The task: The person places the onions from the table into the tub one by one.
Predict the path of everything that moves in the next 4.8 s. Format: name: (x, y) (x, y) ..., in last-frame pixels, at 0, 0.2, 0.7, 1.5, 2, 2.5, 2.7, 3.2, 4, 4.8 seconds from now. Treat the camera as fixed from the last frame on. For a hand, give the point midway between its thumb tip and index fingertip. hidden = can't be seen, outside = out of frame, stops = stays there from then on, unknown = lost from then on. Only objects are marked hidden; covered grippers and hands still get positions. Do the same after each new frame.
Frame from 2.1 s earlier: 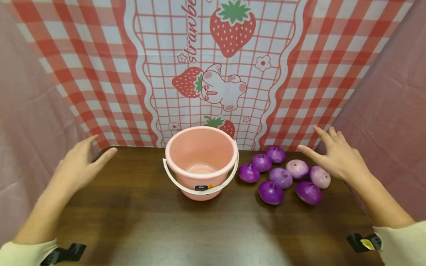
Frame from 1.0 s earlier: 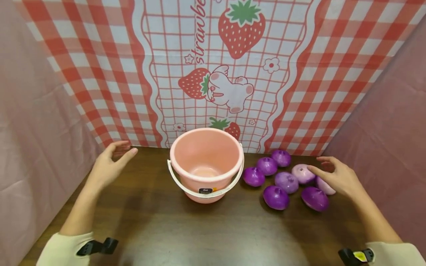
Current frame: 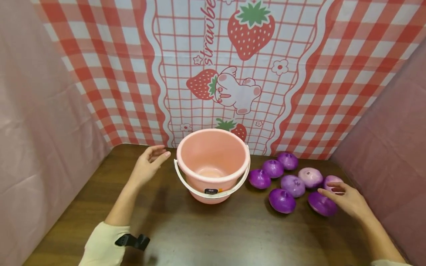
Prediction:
dark purple onion: (322, 204) (322, 204) (322, 204) (322, 204) (323, 201) (321, 195) (319, 191) (314, 184) (307, 177) (297, 169)
left hand: (171, 149) (175, 149) (184, 152) stops
right hand: (326, 186) (325, 188) (323, 193) (325, 195) (326, 194) (323, 187) (320, 183) (316, 177) (309, 170) (301, 162)

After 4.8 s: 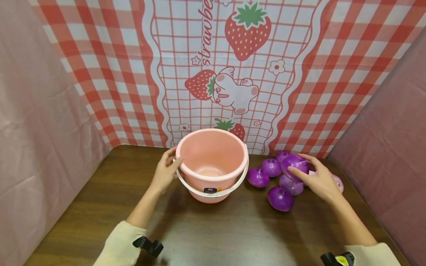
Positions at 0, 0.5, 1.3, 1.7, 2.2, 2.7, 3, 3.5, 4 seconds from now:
dark purple onion: (294, 167) (289, 163) (279, 157) (276, 156) (270, 153) (262, 151) (258, 149) (251, 147) (244, 146)
right hand: (298, 160) (294, 157) (283, 152) (280, 150) (274, 146) (266, 145) (261, 143) (255, 141) (248, 140)

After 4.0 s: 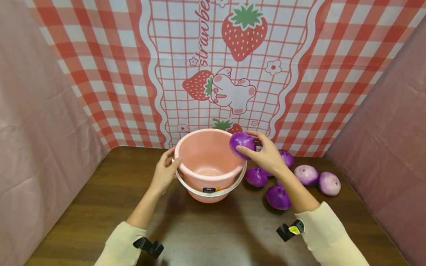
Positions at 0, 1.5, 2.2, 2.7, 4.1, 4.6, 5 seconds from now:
dark purple onion: (242, 146) (226, 148) (219, 148) (216, 149) (210, 150) (207, 152) (206, 155)
right hand: (246, 139) (228, 142) (222, 142) (218, 143) (212, 145) (209, 149) (207, 153)

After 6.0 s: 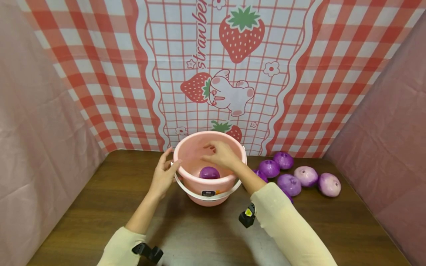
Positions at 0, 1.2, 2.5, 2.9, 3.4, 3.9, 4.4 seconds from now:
right hand: (206, 152) (216, 142) (242, 139) (249, 141) (255, 148) (261, 159) (264, 171)

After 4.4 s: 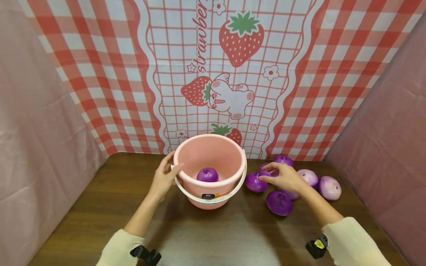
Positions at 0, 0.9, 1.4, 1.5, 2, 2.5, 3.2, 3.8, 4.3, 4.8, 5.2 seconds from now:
dark purple onion: (280, 203) (280, 203) (280, 203) (280, 203) (279, 203) (278, 203) (276, 199) (277, 192) (277, 190) (277, 187) (276, 183)
right hand: (264, 173) (272, 186) (276, 191) (276, 192) (277, 196) (275, 199) (274, 194) (275, 187) (276, 184) (276, 182) (276, 177)

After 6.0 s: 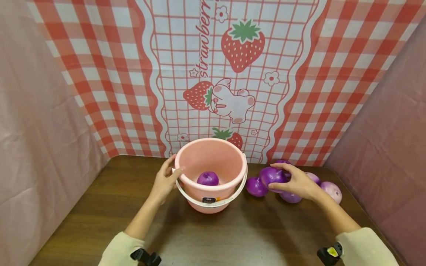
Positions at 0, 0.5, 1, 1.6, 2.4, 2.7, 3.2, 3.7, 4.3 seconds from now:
dark purple onion: (272, 179) (270, 173) (266, 169) (261, 164) (255, 159) (252, 156) (247, 154) (244, 154) (238, 154)
right hand: (273, 174) (270, 169) (266, 165) (262, 162) (255, 156) (252, 154) (248, 151) (243, 152) (239, 151)

